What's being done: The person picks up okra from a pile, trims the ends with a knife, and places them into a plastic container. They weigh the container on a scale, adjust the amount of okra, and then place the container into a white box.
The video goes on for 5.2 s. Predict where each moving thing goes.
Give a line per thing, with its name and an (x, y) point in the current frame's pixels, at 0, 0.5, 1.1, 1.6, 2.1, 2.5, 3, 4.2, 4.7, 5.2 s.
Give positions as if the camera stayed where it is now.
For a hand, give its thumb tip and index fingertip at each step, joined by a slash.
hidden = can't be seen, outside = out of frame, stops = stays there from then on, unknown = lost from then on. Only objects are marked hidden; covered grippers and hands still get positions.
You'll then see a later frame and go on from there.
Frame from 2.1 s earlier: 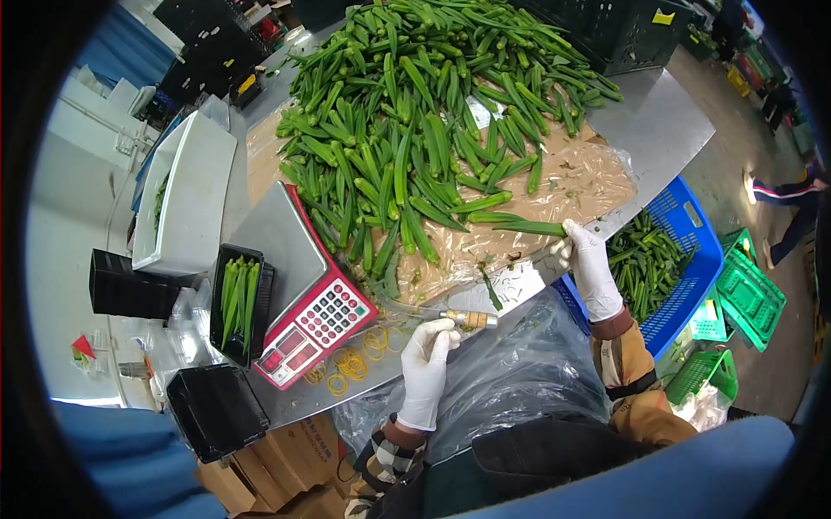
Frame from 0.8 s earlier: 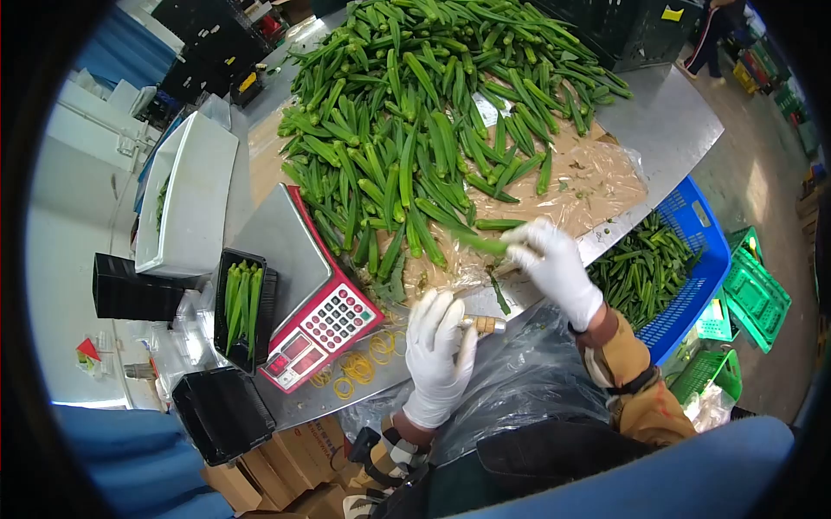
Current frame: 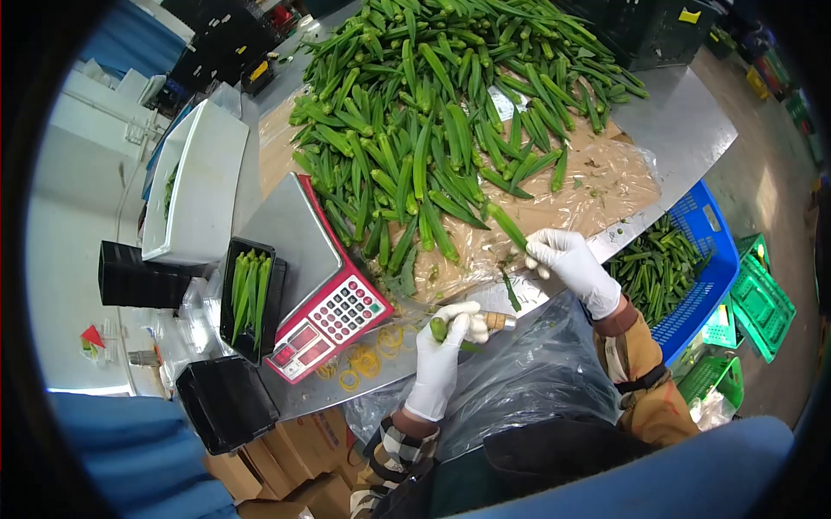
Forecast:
bunch of okra pods: (448, 333) (441, 337) (444, 340) (441, 352) (433, 328) (418, 330) (414, 324) (429, 329) (225, 302) (179, 332)
green okra pod: (508, 226) (460, 270) hidden hidden hidden hidden hidden hidden hidden hidden
green okra pod: hidden (453, 212) (453, 212) (466, 232) (431, 317) hidden hidden hidden hidden hidden
green okra pod: hidden hidden hidden hidden (453, 207) (459, 236) (411, 310) hidden hidden hidden
wooden-handled knife: (488, 320) (488, 320) (488, 320) (488, 320) (488, 320) (488, 320) (488, 320) hidden (445, 312) (448, 309)
left hand: (465, 316)/(474, 306) (443, 314)/(456, 295) (447, 319)/(458, 302) (443, 324)/(432, 300) (440, 323)/(435, 307) (428, 313)/(429, 298) (427, 322)/(416, 301) (436, 335)/(435, 308) (230, 304)/(215, 293) (187, 323)/(178, 313)
right hand: (527, 245)/(525, 254) (487, 286)/(481, 289) (456, 259)/(460, 227) (499, 239)/(484, 241) (473, 223)/(480, 210) (485, 249)/(467, 267) (430, 251)/(417, 225) (435, 292)/(432, 290) (446, 298)/(437, 298) (452, 299)/(443, 299)

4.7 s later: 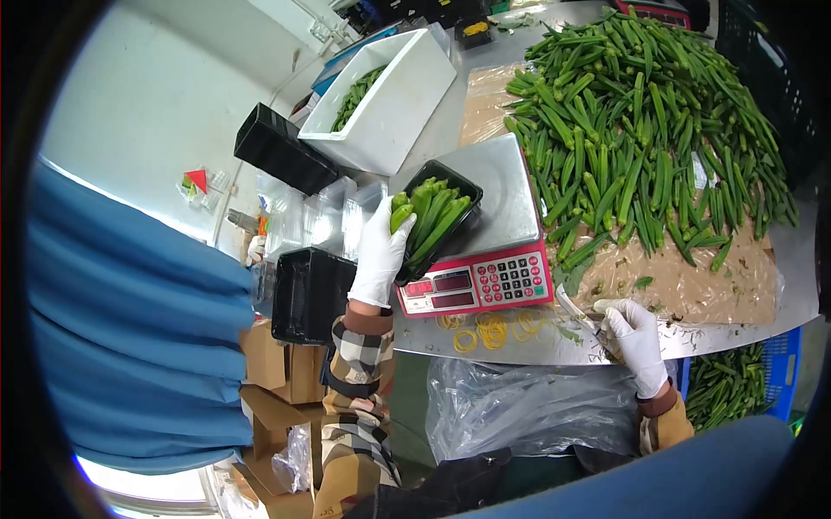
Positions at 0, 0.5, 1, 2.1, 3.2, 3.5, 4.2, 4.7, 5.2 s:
clear plastic lid: hidden hidden hidden hidden (371, 221) (372, 219) (371, 219) (301, 194) (522, 319)
bunch of okra pods: (409, 211) (342, 213) (371, 210) (421, 210) hidden hidden hidden hidden hidden
wooden-handled knife: (591, 326) (591, 323) (590, 325) (584, 320) (576, 326) (577, 322) (570, 329) (586, 335) (586, 335)
left hand: (412, 216)/(402, 199) (355, 210)/(350, 196) (385, 211)/(375, 193) (380, 230)/(375, 211) (384, 219)/(384, 222) (383, 219)/(384, 222) (383, 218)/(381, 222) (333, 191)/(336, 197) (480, 309)/(469, 325)
right hand: (609, 313)/(600, 309) (609, 317)/(601, 314) (612, 320)/(604, 315) (606, 322)/(598, 318) (594, 314)/(591, 308) (592, 318)/(588, 314) (584, 327)/(582, 323) (606, 332)/(607, 320) (578, 320)/(608, 231)

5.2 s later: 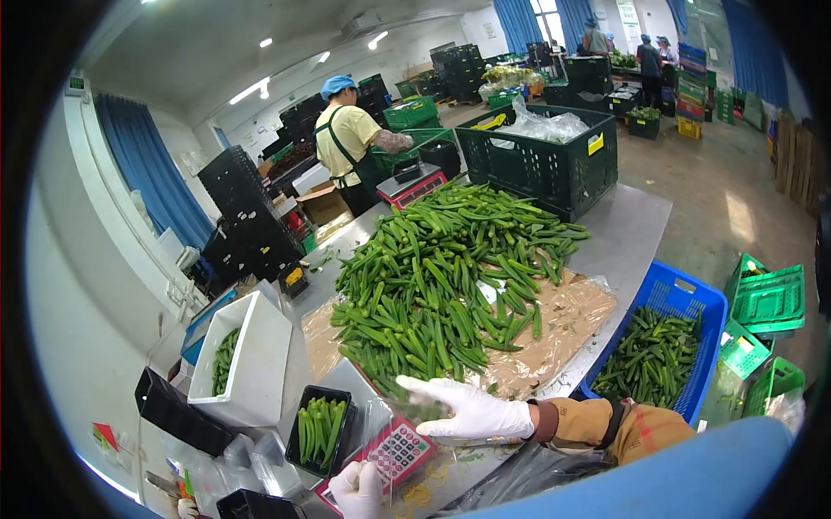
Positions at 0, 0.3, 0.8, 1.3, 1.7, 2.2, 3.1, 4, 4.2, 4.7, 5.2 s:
black plastic tray of okra: (321, 431) (321, 431) (321, 431) (314, 429) (314, 428) (315, 423) (325, 422) (332, 421) (332, 421) (333, 417) (337, 416)
clear plastic lid: (396, 452) (424, 470) (304, 430) (315, 427) (314, 427) (315, 422) (325, 420) (331, 420) (332, 420) (332, 416) (336, 414)
left hand: (372, 463)/(374, 477) (373, 475)/(377, 471) (298, 462)/(261, 459) (292, 449)/(271, 443) (289, 449)/(270, 439) (290, 439)/(272, 431) (306, 433)/(280, 425) (349, 456)/(296, 415) (349, 455)/(295, 413) (308, 454)/(284, 448) (323, 471)/(322, 462)
right hand: (421, 429)/(405, 378) (417, 431)/(416, 420) (326, 389)/(315, 374) (320, 388)/(310, 378) (318, 384)/(303, 375) (316, 382)/(304, 378) (333, 380)/(322, 375) (333, 407)/(320, 380) (333, 405)/(323, 380) (352, 377)/(351, 359) (375, 391)/(371, 394)

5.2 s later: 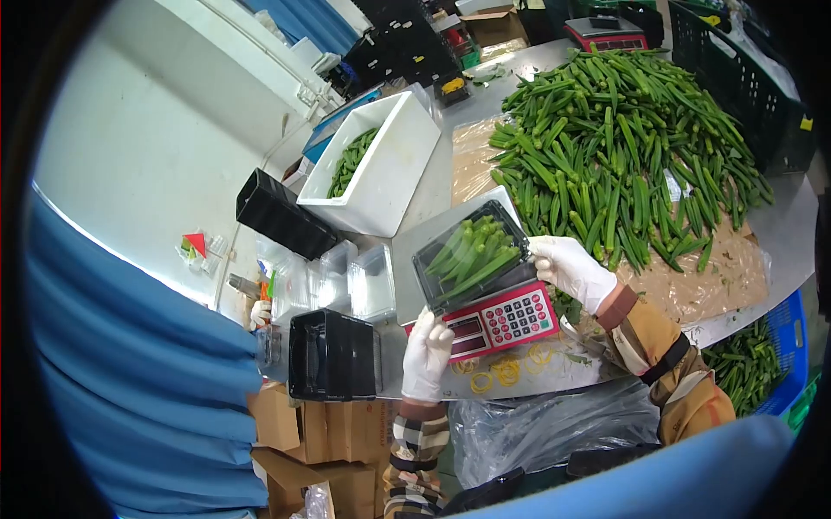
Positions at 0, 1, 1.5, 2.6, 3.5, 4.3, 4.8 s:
black plastic tray of okra: (473, 257) (568, 409) (523, 414) (464, 354) (545, 392) (572, 404) (593, 404)
clear plastic lid: (473, 254) (568, 409) (523, 414) (465, 354) (545, 392) (573, 404) (594, 404)
yellow rubber band: hidden hidden hidden (564, 339) hidden (596, 327) (635, 360)
left hand: (427, 317)/(430, 304) (544, 421)/(546, 385) (488, 433)/(488, 397) (461, 396)/(448, 369) (502, 417)/(524, 387) (523, 419)/(535, 378) (558, 406)/(558, 373)
right hand: (531, 244)/(523, 245) (564, 344)/(562, 349) (580, 346)/(578, 343) (570, 352)/(568, 343) (570, 361)/(560, 360) (606, 302)/(598, 315) (666, 360)/(648, 348)

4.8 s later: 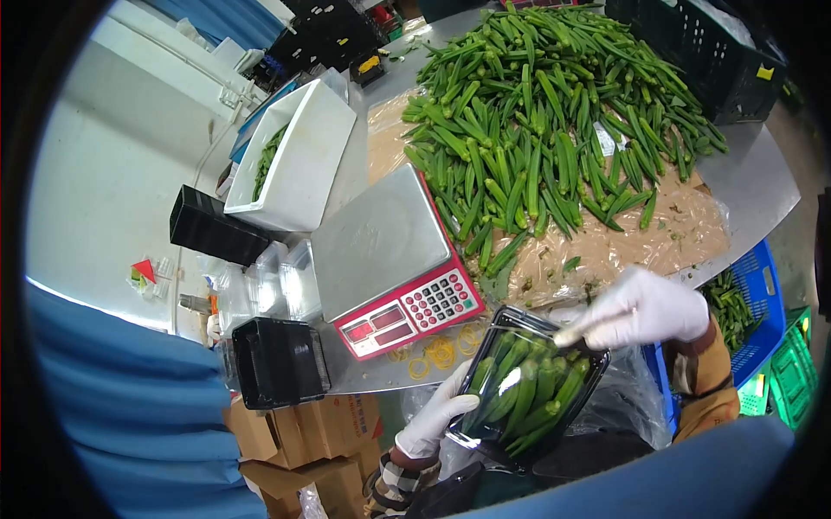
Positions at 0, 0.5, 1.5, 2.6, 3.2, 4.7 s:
black plastic tray of okra: (528, 387) (471, 353) (365, 135) stops
clear plastic lid: (528, 387) (472, 353) (364, 132) stops
empty black plastic tray: (279, 363) (279, 363) (279, 363) (276, 362) (354, 254) (360, 243)
bunch of okra pods: hidden hidden hidden hidden (664, 201) (545, 306)
yellow rubber band: (552, 350) (483, 362) hidden hidden hidden hidden
left hand: (481, 397)/(485, 357) (428, 359)/(443, 334) (346, 152)/(330, 161) (258, 362)/(261, 361) (353, 293)/(349, 276) (556, 306)/(556, 281)
right hand: (592, 349)/(568, 334) (581, 397)/(553, 368) (517, 112)/(510, 93) (660, 218)/(661, 197) (669, 218)/(670, 212) (607, 211)/(611, 194)

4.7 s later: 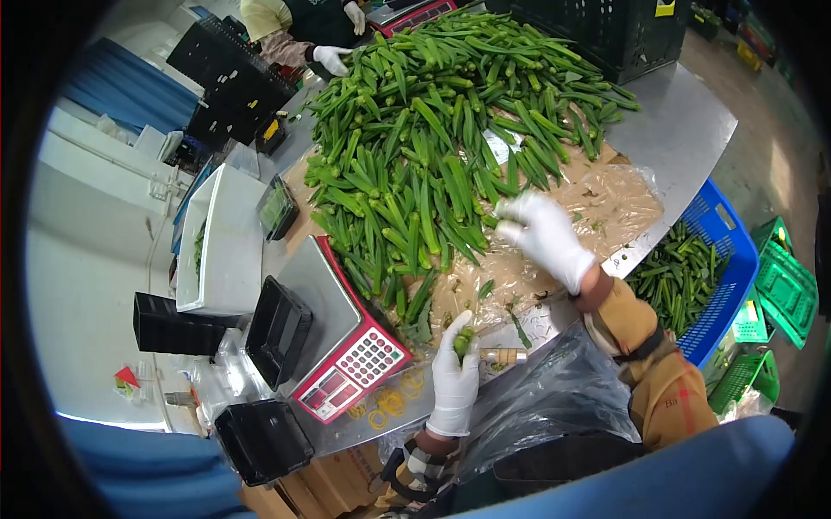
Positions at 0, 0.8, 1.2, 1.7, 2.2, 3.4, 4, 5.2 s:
bunch of okra pods: (462, 343) (444, 336) (452, 349) (472, 347) (456, 344) stops
green okra pod: hidden (504, 228) (504, 228) (504, 228) (504, 228) (508, 228) (512, 248) (460, 329)
left hand: (474, 339)/(466, 317) (446, 324)/(447, 301) (465, 334)/(463, 320) (479, 344)/(474, 319) (483, 340)/(475, 324) (466, 346)/(455, 327) (466, 341)/(457, 323) (477, 346)/(457, 338)
right hand: (501, 230)/(502, 211) (488, 308)/(487, 307) (490, 201)/(490, 183) (497, 280)/(497, 277) (545, 223)/(553, 202) (530, 230)/(523, 233) (535, 252)/(524, 253) (469, 209)/(476, 183)

